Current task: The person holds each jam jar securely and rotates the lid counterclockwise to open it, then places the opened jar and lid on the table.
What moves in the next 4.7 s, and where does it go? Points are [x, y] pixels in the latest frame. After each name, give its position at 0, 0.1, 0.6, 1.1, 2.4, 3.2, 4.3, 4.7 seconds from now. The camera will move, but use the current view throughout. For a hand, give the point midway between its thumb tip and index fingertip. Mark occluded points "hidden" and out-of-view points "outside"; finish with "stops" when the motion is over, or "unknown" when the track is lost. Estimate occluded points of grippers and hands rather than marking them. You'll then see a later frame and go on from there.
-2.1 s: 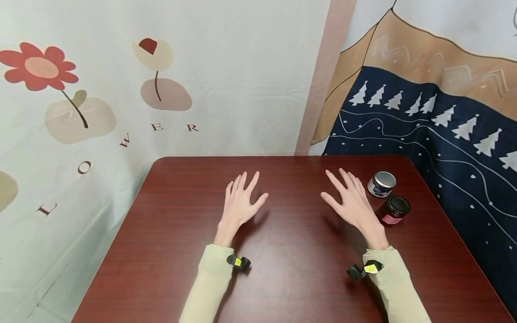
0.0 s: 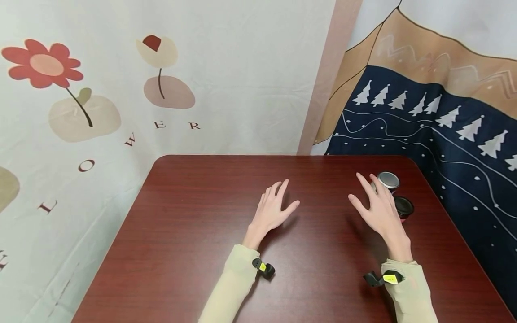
glass jam jar with pink label: [402, 215] [402, 215] hidden hidden [391, 212] [391, 211] [385, 212] [383, 212]
black jar lid: [404, 205] [404, 205] [404, 205] hidden [400, 205] [400, 205] [391, 204] [390, 204]
left hand: [287, 190] [288, 190] [292, 192] [296, 193] [307, 195] [323, 200] [347, 208] [355, 214]
right hand: [348, 185] [350, 186] [360, 185] [369, 187] [390, 195] [390, 201] [383, 202] [380, 203]

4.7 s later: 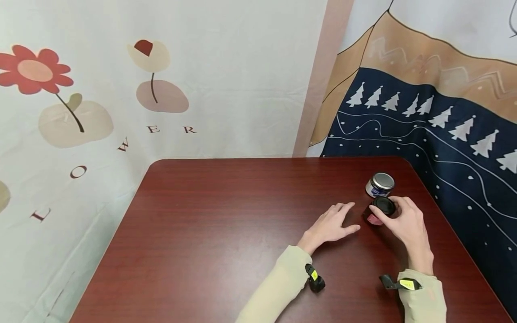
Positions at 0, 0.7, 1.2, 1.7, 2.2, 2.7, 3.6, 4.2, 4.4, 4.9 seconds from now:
glass jam jar with pink label: [378, 214] [374, 214] [370, 214] [368, 214] [366, 214] [365, 215] [359, 213] [353, 211] [352, 210] [346, 209]
black jar lid: [385, 205] [379, 206] [375, 206] [372, 207] [371, 208] [370, 208] [364, 206] [358, 204] [356, 203] [349, 201]
left hand: [351, 215] [360, 216] [359, 215] [361, 215] [361, 217] [360, 218] [356, 219] [350, 215] [348, 215] [342, 215]
right hand: [375, 204] [370, 205] [367, 206] [364, 208] [362, 208] [361, 209] [355, 207] [349, 205] [347, 204] [340, 204]

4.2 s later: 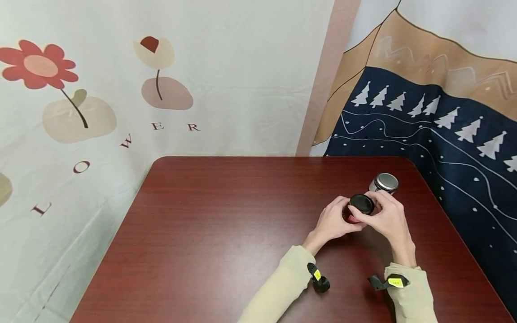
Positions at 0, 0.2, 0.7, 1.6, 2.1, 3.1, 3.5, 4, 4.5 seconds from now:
glass jam jar with pink label: [357, 211] [355, 210] [349, 209] [335, 206] [326, 205] [316, 203] [311, 203] [306, 203] [299, 202]
black jar lid: [362, 204] [360, 203] [353, 201] [340, 198] [331, 197] [321, 195] [315, 195] [309, 194] [302, 194]
left hand: [353, 215] [352, 215] [345, 215] [332, 213] [324, 212] [313, 211] [309, 210] [303, 210] [296, 210]
right hand: [352, 205] [351, 204] [343, 203] [331, 200] [322, 198] [310, 198] [305, 198] [299, 198] [291, 197]

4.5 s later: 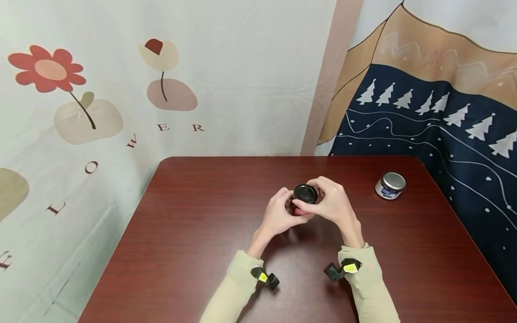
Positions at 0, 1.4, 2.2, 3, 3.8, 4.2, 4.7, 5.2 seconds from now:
glass jam jar with pink label: [302, 202] [292, 207] [290, 204] [288, 202] [289, 207] [289, 209] [288, 200] [289, 199]
black jar lid: [305, 194] [297, 198] [294, 195] [293, 194] [292, 198] [292, 200] [292, 191] [293, 190]
left hand: [300, 210] [290, 217] [287, 214] [286, 212] [288, 216] [289, 217] [286, 210] [285, 208]
right hand: [295, 197] [285, 202] [282, 198] [283, 197] [281, 202] [281, 203] [283, 193] [284, 194]

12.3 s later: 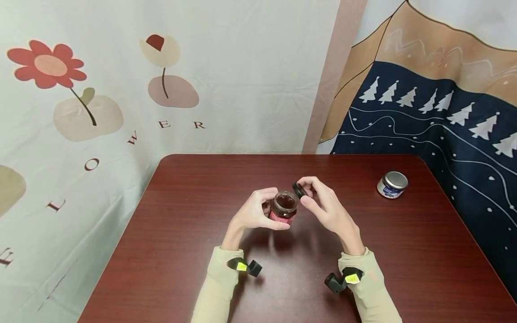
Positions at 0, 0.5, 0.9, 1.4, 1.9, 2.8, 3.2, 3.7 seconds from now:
glass jam jar with pink label: [283, 208] [279, 203] [277, 201] [275, 198] [272, 197] [268, 194] stops
left hand: [279, 219] [277, 214] [274, 212] [273, 208] [270, 207] [264, 204] stops

